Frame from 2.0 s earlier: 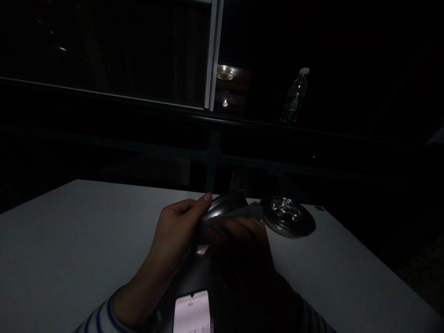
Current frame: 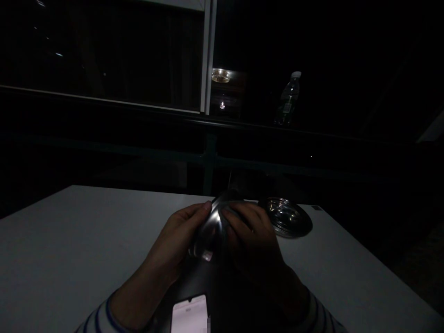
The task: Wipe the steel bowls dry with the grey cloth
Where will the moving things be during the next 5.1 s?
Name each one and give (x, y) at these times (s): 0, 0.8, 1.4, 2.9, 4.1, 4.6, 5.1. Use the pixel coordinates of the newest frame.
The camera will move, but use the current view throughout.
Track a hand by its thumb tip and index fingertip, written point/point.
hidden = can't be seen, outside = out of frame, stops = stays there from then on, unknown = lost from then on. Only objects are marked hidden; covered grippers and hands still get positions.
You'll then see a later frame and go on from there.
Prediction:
steel bowl: (219, 227) (222, 221) (223, 218) (227, 224) (217, 215) (233, 216) (229, 224)
grey cloth: (227, 216) (229, 214) (235, 216) (248, 212) (240, 213) (247, 221) (252, 214)
left hand: (216, 206)/(221, 214) (212, 201)/(213, 215) (210, 200)/(214, 211) (204, 200)/(207, 226) (202, 205)/(208, 203) (205, 198)/(215, 204) (208, 200)/(214, 217)
right hand: (231, 229)/(224, 211) (235, 227)/(227, 212) (241, 228)/(234, 215) (220, 240)/(213, 221) (228, 243)/(217, 232) (216, 252)/(206, 238) (257, 218)/(247, 203)

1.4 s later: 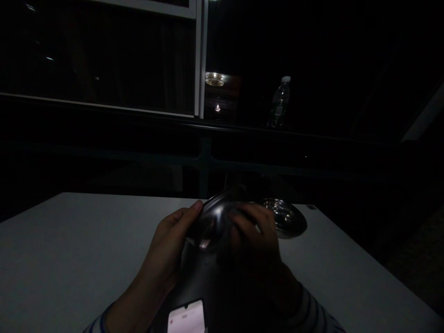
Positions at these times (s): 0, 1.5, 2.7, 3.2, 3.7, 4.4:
steel bowl: (216, 222) (221, 228) (210, 219) (227, 219) (223, 227) (222, 226)
grey cloth: (228, 219) (241, 215) (234, 216) (241, 224) (245, 217) (240, 212)
left hand: (203, 204)/(208, 215) (198, 204)/(201, 230) (196, 210)/(201, 207) (199, 202)/(209, 208) (202, 205)/(208, 221) (205, 209)/(208, 232)
right hand: (235, 231)/(227, 219) (214, 244)/(207, 226) (222, 247)/(211, 236) (209, 257)/(200, 243) (250, 220)/(240, 206) (229, 241)/(221, 221)

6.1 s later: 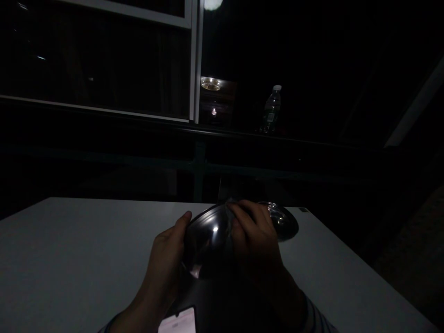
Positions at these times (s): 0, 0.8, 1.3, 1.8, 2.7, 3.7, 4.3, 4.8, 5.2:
steel bowl: (216, 239) (216, 237) (217, 242) (214, 238) (215, 225) (216, 223) (216, 234) (215, 234) (215, 238)
grey cloth: (231, 220) (235, 223) (230, 221) (231, 217) (227, 226) (222, 223) (221, 220) (220, 222) (226, 223)
left hand: (194, 213)/(197, 234) (195, 215)/(200, 235) (197, 216)/(203, 234) (189, 214)/(184, 242) (198, 211)/(210, 212) (199, 214)/(203, 224) (200, 215)/(206, 230) (201, 215)/(207, 228) (199, 214)/(205, 232)
right hand: (239, 218)/(229, 204) (240, 217)/(230, 204) (236, 219)/(224, 207) (196, 263)/(190, 241) (234, 229)/(222, 217) (208, 247)/(202, 228) (220, 236)/(215, 219) (221, 235)/(217, 218) (229, 231)/(222, 216)

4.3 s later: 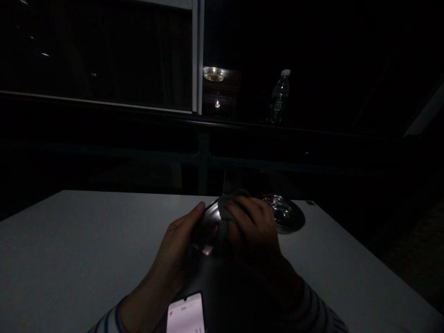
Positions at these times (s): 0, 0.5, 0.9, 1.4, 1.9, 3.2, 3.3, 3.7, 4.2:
steel bowl: (221, 225) (220, 224) (220, 228) (221, 227) (229, 220) (221, 213) (220, 215) (223, 222) (220, 223)
grey cloth: (225, 211) (225, 213) (231, 213) (232, 212) (239, 210) (236, 214) (230, 215) (255, 214) (240, 213)
left hand: (205, 206)/(210, 220) (206, 206)/(212, 219) (204, 205)/(209, 223) (205, 205)/(211, 221) (211, 209)/(222, 213) (195, 200)/(204, 214) (193, 201)/(200, 218) (190, 198)/(198, 214) (197, 203)/(198, 225)
right hand: (225, 227)/(220, 210) (226, 226)/(222, 209) (233, 222)/(227, 207) (235, 221)/(228, 205) (246, 211)/(237, 196) (216, 251)/(210, 236) (229, 244)/(225, 227) (263, 219)/(255, 207) (245, 226)/(238, 214)

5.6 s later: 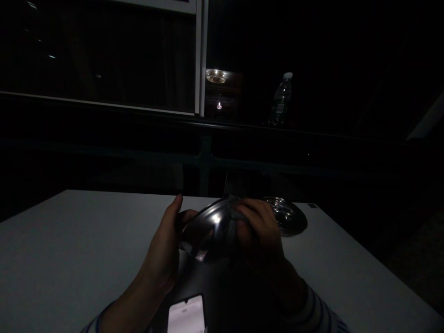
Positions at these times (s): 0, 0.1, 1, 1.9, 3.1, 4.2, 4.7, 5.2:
steel bowl: (214, 229) (212, 230) (212, 227) (214, 225) (218, 228) (224, 224) (223, 222) (217, 224)
grey cloth: (234, 219) (228, 221) (225, 223) (228, 214) (243, 215) (244, 214) (245, 213) (225, 217)
left hand: (186, 197)/(198, 230) (187, 197)/(203, 226) (204, 212)/(209, 219) (200, 204)/(201, 233) (197, 198)/(204, 220) (199, 201)/(212, 212) (201, 201)/(211, 208) (204, 205)/(209, 218)
right hand: (243, 217)/(234, 206) (237, 222)/(227, 210) (199, 273)/(190, 260) (208, 254)/(203, 233) (250, 215)/(241, 202) (254, 209)/(245, 194) (253, 209)/(243, 196) (229, 227)/(221, 211)

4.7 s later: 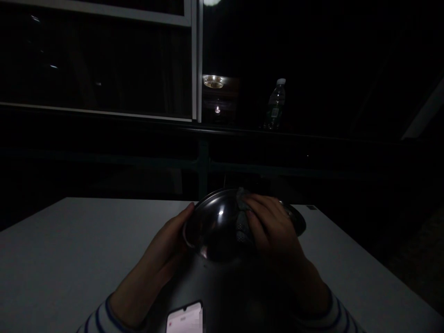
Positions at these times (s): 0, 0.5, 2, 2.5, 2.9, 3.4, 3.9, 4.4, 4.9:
steel bowl: (221, 227) (215, 229) (217, 222) (214, 241) (212, 256) (226, 261) (218, 262) (222, 265) (224, 271)
grey cloth: (242, 217) (222, 222) (244, 214) (230, 219) (207, 244) (246, 251) (240, 254) (243, 255) (244, 259)
left hand: (198, 206)/(209, 213) (202, 210)/(207, 223) (186, 199)/(194, 207) (194, 211)/(202, 227) (196, 219)/(205, 232) (208, 221)/(213, 235) (200, 224)/(206, 234) (196, 228)/(206, 236) (199, 232)/(209, 240)
right hand: (250, 213)/(240, 200) (227, 232)/(219, 216) (251, 218)/(240, 203) (237, 235)/(225, 213) (216, 253)/(201, 235) (245, 246)/(228, 226) (239, 249)/(222, 226) (246, 251)/(230, 226) (244, 252)/(227, 230)

